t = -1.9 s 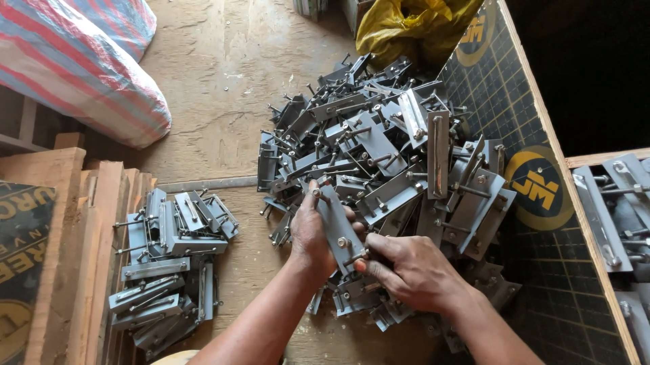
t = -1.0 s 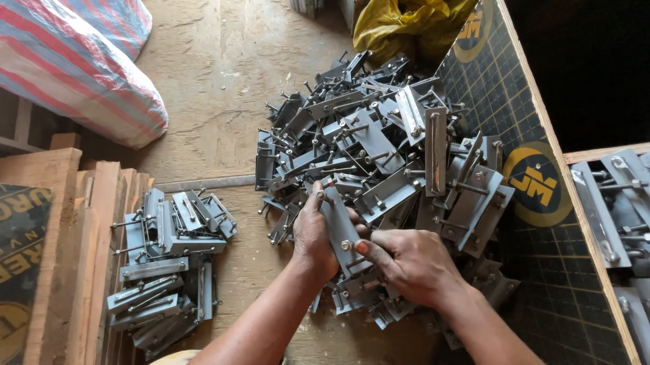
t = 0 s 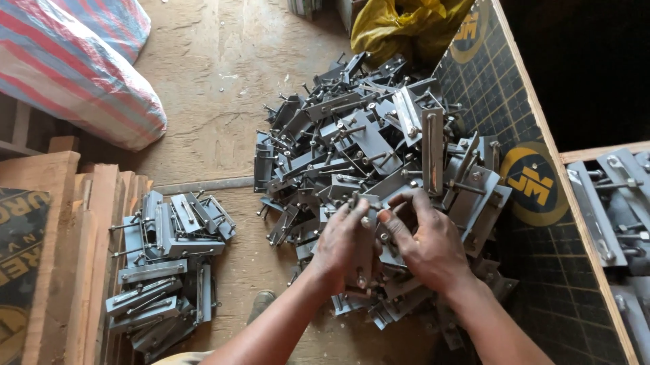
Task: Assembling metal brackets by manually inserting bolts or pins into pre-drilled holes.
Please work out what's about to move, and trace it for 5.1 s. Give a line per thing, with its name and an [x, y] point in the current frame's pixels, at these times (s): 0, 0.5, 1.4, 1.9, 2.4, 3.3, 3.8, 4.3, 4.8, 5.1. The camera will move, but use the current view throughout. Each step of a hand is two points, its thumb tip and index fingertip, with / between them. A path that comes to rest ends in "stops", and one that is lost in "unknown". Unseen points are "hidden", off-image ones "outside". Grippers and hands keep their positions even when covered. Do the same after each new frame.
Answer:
gray metal angle bracket with bolts: [363, 246] [370, 247] [359, 247] [365, 249] [366, 243] [338, 229] [351, 240] [340, 239] [233, 259] [221, 266]
left hand: [362, 197]/[372, 214] [392, 216]/[393, 232] [356, 193]/[382, 225] [370, 202]/[383, 220] [365, 198]/[373, 216] [313, 183]/[344, 203] [323, 182]/[357, 193] [311, 196]/[321, 214] [228, 265]/[226, 243] [211, 283]/[215, 266]
right hand: [380, 215]/[390, 210] [388, 204]/[388, 238] [379, 217]/[376, 220] [381, 213]/[389, 204] [395, 203]/[387, 238] [358, 248]/[367, 252] [375, 224]/[354, 216] [371, 271]/[367, 223] [236, 274]/[250, 239] [214, 272]/[222, 262]

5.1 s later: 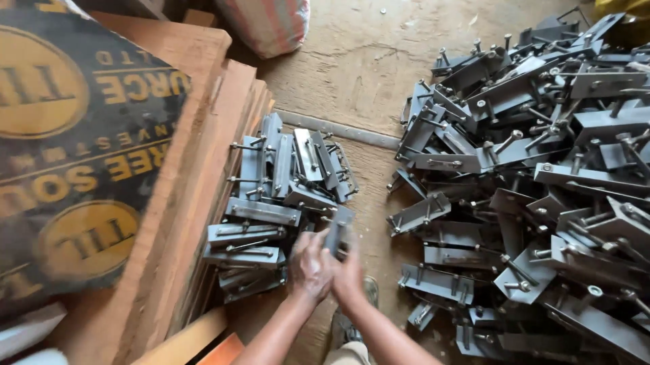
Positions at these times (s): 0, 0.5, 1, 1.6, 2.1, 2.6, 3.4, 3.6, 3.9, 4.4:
gray metal angle bracket with bolts: [336, 235] [334, 241] [325, 240] hidden hidden [351, 266] stops
gray metal angle bracket with bolts: [420, 213] [420, 213] [420, 213] [404, 223] [521, 280] outside outside outside outside outside
left hand: [323, 252]/[329, 232] [337, 255]/[325, 248] [332, 257]/[335, 243] [368, 209]/[361, 213] [574, 255]/[558, 263] outside outside outside outside outside
right hand: [332, 242]/[335, 229] [342, 266]/[337, 241] [390, 223]/[395, 232] [395, 232]/[403, 231] [523, 300]/[516, 264] outside outside outside outside outside

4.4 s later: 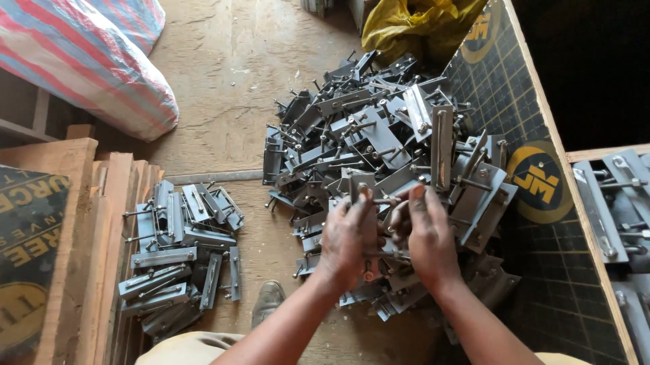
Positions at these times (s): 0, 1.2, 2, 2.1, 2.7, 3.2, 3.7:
gray metal angle bracket with bolts: [366, 227] [378, 247] [376, 249] [377, 245] [369, 228] [343, 209] [349, 213]
left hand: [363, 191]/[375, 210] [388, 216]/[385, 230] [386, 214]/[385, 240] [384, 210]/[384, 238] [378, 182]/[383, 213] [338, 169]/[351, 196] [345, 173]/[354, 197]
right hand: [418, 188]/[393, 207] [403, 200]/[409, 229] [405, 207]/[411, 233] [406, 200]/[406, 221] [396, 196]/[392, 215] [371, 226]/[376, 240] [376, 211]/[389, 256]

